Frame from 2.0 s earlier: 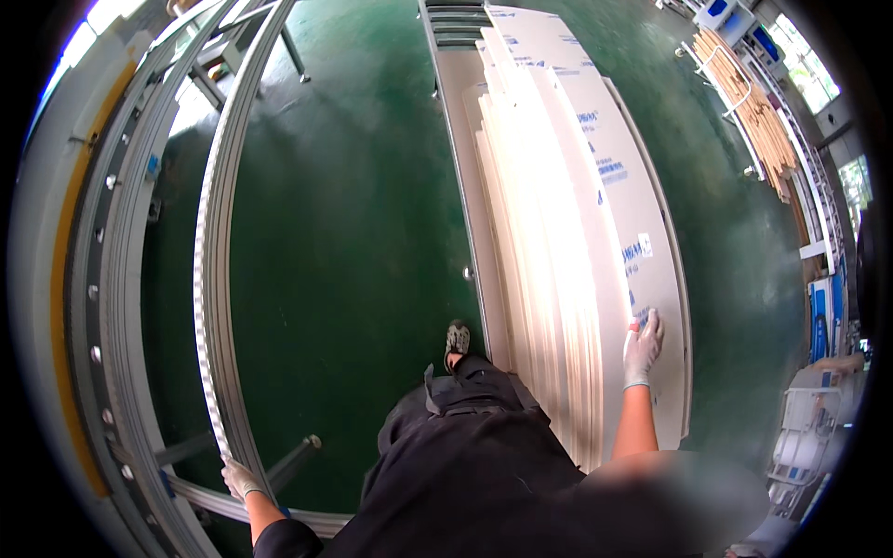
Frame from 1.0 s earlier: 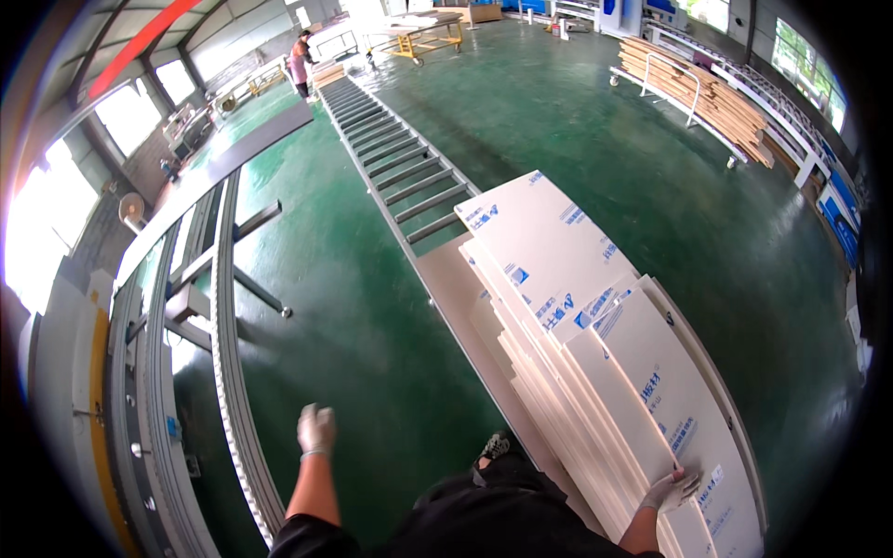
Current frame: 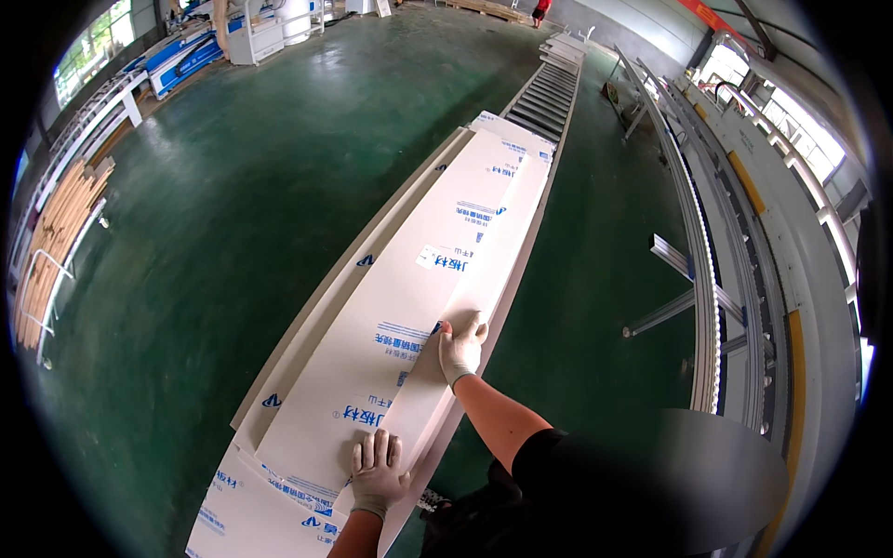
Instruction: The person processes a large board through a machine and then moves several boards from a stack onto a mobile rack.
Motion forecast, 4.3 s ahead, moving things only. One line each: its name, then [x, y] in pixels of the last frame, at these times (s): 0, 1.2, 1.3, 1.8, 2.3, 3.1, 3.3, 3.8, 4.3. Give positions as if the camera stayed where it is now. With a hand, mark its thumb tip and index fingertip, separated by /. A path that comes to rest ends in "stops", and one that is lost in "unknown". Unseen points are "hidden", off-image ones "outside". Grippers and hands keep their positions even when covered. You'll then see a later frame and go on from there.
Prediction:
stack of long narrow white boards: [419, 307] [426, 319] [430, 317] [451, 322] [442, 333] [433, 346] [450, 326] [494, 253] [493, 195]
left hand: [407, 472]/[395, 440] [402, 463]/[391, 430] [401, 463]/[389, 429] [389, 459]/[377, 425] [386, 454]/[375, 421] [387, 439]/[380, 406] [376, 425]/[365, 390] [432, 339]/[428, 304] [455, 300]/[452, 266]
right hand: [448, 323]/[483, 312] [445, 316]/[480, 305] [444, 316]/[478, 305] [438, 318]/[473, 306] [441, 317]/[475, 306] [493, 482]/[496, 483] [484, 487]/[484, 487] [532, 416]/[532, 415] [554, 369]/[552, 368]

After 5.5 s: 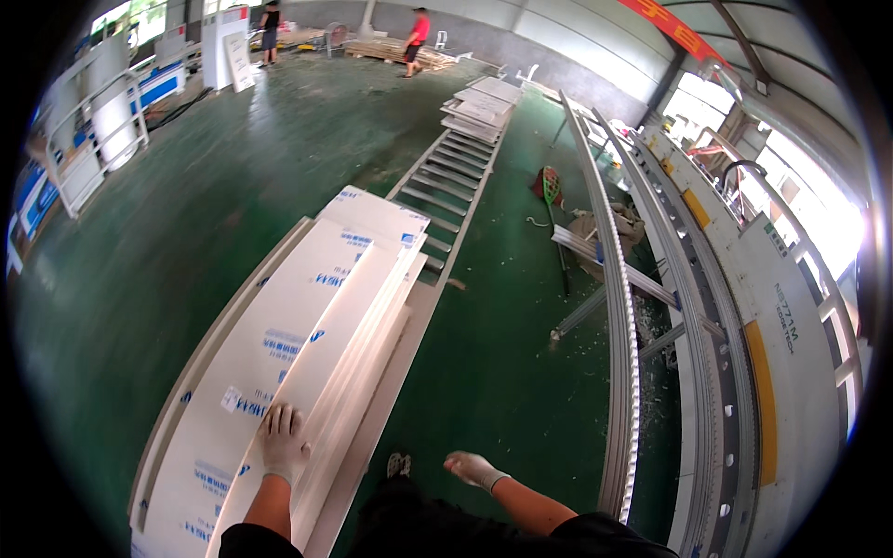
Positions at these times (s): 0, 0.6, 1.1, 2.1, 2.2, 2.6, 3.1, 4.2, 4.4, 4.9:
stack of long narrow white boards: [279, 384] [332, 305] [348, 278] [409, 204] [415, 200] [418, 179] stops
left hand: [310, 442]/[300, 410] [361, 326]/[344, 298] [381, 299]/[366, 274] [453, 183]/[439, 178] [455, 179]/[440, 175] [470, 144]/[463, 141] [497, 155]/[494, 158] [513, 107]/[508, 108] [511, 105]/[506, 106] [508, 109]/[497, 107]
right hand: [456, 463]/[455, 459] [517, 454]/[516, 452] [550, 279]/[553, 277] [562, 222]/[560, 224] [561, 208]/[558, 210] [552, 189]/[551, 191] [560, 185]/[560, 188] [549, 130]/[551, 132] [543, 120]/[544, 121] [514, 109]/[513, 111]

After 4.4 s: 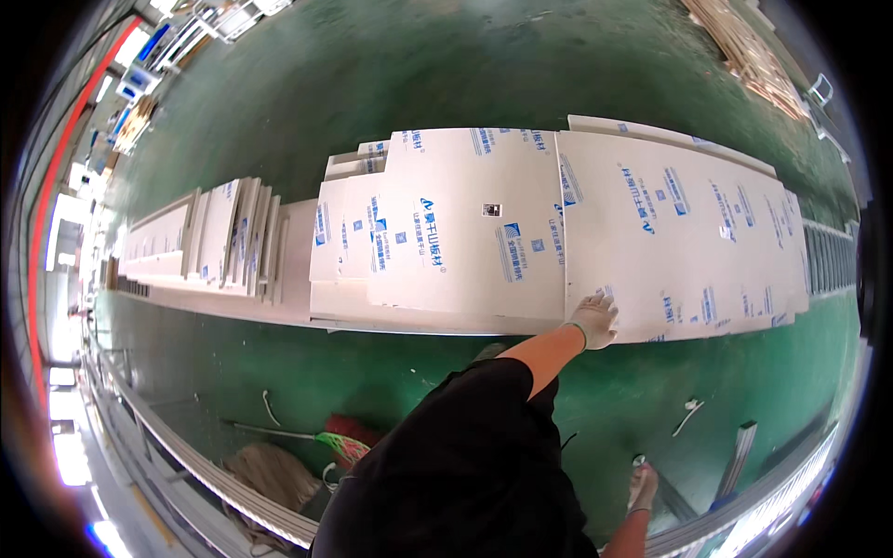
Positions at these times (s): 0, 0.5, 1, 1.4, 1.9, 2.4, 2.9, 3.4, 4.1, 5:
stack of wide white boards: [572, 230] [573, 249] [590, 257] [654, 245] [653, 245] [649, 234] [663, 234] [671, 233] [695, 235] [715, 223]
left hand: [610, 333]/[612, 311] [657, 318]/[661, 276] [658, 317]/[664, 282] [673, 286]/[669, 255] [674, 278]/[671, 251] [677, 264]/[673, 236] [679, 265]/[676, 237] [675, 273]/[671, 246] [744, 241]/[735, 222] [727, 257]/[720, 245]
right hand: [646, 462]/[643, 463] [715, 337]/[716, 334] [712, 323]/[727, 323] [705, 301]/[722, 312] [716, 303]/[731, 309] [736, 288]/[747, 297] [737, 288]/[749, 296] [737, 293]/[750, 299] [725, 296]/[735, 289] [755, 435]/[752, 441]

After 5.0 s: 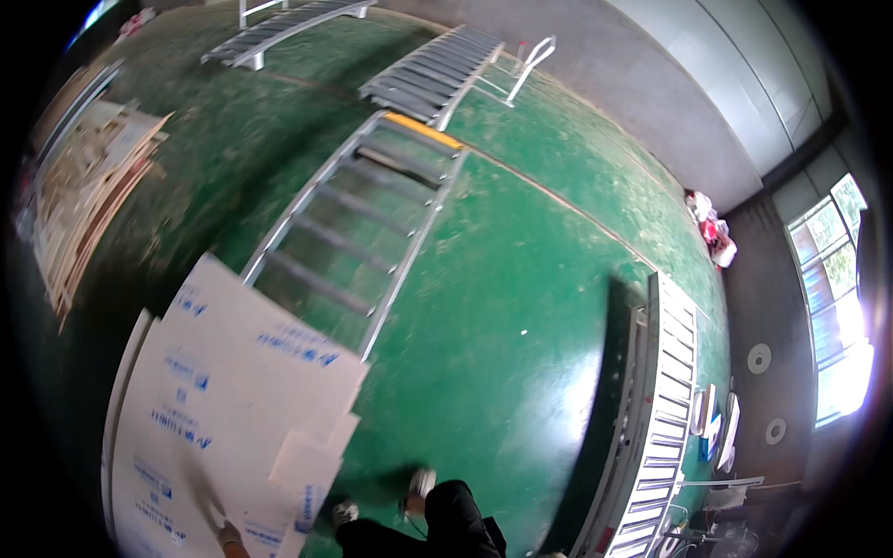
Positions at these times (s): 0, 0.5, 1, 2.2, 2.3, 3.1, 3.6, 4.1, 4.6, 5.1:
stack of wide white boards: [223, 446] [236, 334] [236, 334] [236, 334] [236, 334] [236, 334] [236, 334] [236, 334] [236, 334] [482, 38]
roller transfer cart with white handle: [435, 77] [435, 77] [435, 77] [473, 72] [475, 65] [481, 61] [481, 61] [487, 59] [484, 58] [495, 52]
left hand: [242, 508]/[229, 497] [406, 381]/[403, 387] [534, 132]/[526, 135] [623, 157]/[623, 163] [612, 143]/[609, 151] [627, 152]/[625, 153] [615, 117]/[611, 123] [620, 131]/[619, 137] [599, 105]/[596, 114] [541, 80]/[525, 76]
right hand: [531, 529]/[537, 529] [569, 219]/[565, 215] [591, 161]/[592, 160] [567, 65]/[563, 65] [569, 64]/[566, 64] [579, 68]/[575, 67] [581, 67]/[574, 66] [578, 56]/[577, 58] [573, 55]/[573, 57] [581, 57]/[580, 57]

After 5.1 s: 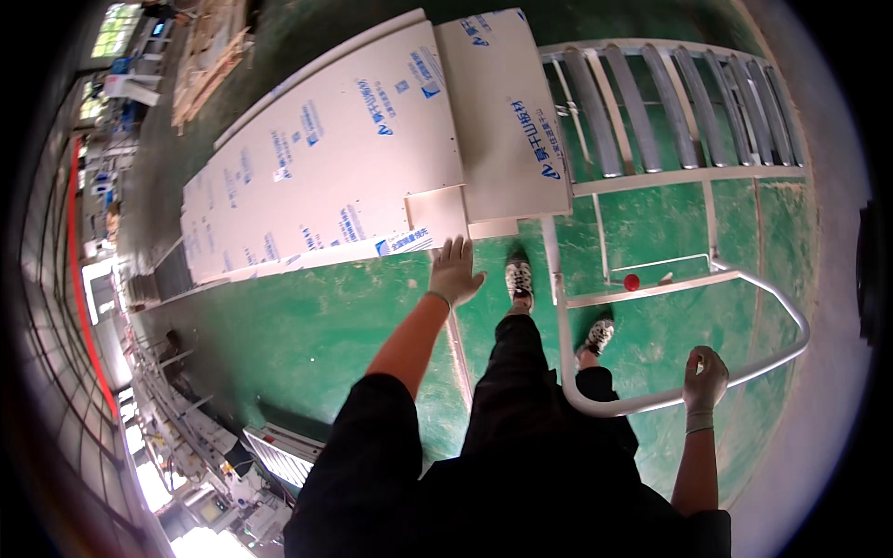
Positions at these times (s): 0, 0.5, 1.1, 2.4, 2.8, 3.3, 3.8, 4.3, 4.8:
stack of wide white boards: [342, 160] [405, 107] [389, 96] [138, 237] [160, 238] [151, 244] [157, 226] [178, 228] [126, 265]
roller transfer cart with white handle: [635, 126] [676, 128] [721, 137] [404, 298] [362, 299] [330, 297] [306, 296] [318, 302] [306, 294]
left hand: [480, 279]/[464, 246] [516, 275]/[496, 219] [567, 265]/[572, 210] [329, 265]/[316, 224] [277, 264]/[269, 234] [265, 272]/[256, 240] [277, 276]/[266, 235] [262, 269]/[252, 230] [263, 265]/[258, 231]
right hand: [695, 356]/[695, 353] [685, 396]/[688, 390] [651, 444]/[655, 438] [445, 453]/[456, 450] [390, 444]/[404, 443] [346, 432]/[357, 433] [312, 440]/[309, 436] [317, 440]/[318, 438] [305, 425]/[313, 425]

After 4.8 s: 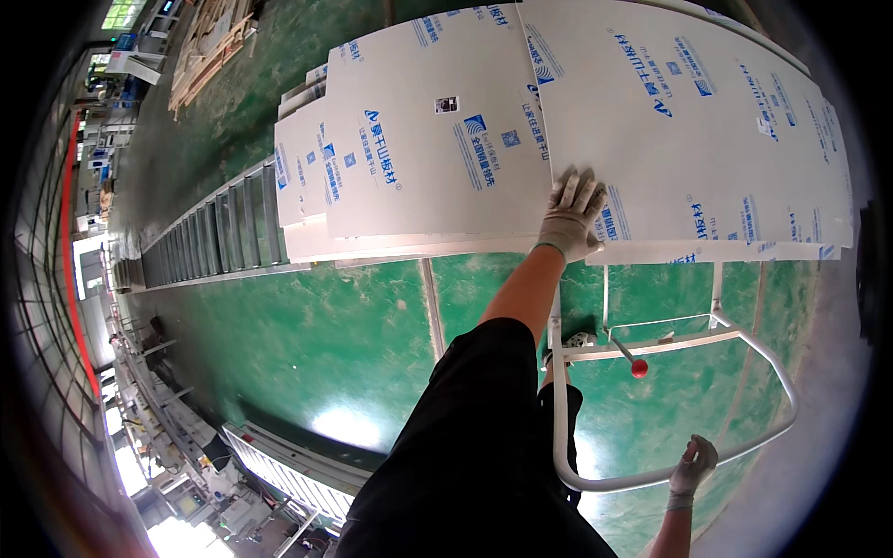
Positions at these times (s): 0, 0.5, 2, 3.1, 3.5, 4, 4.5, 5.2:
stack of wide white boards: [572, 139] [576, 153] [651, 278] [577, 321] [573, 320] [509, 309] [429, 282] [183, 338]
roller transfer cart with white handle: [642, 293] [631, 298] [634, 390] [608, 353] [603, 339] [582, 332] [533, 366] [236, 427]
left hand: [600, 247]/[600, 196] [599, 242]/[596, 194] [564, 443]/[544, 424] [431, 487]/[428, 480] [474, 535]/[481, 532] [483, 550]/[490, 547] [368, 515]/[373, 507] [276, 475]/[282, 475]
right hand: [694, 441]/[694, 438] [669, 458]/[668, 454] [625, 428]/[635, 417] [622, 415]/[634, 397] [664, 416]/[679, 393] [648, 438]/[679, 414] [563, 470]/[585, 457] [214, 357]/[224, 350]

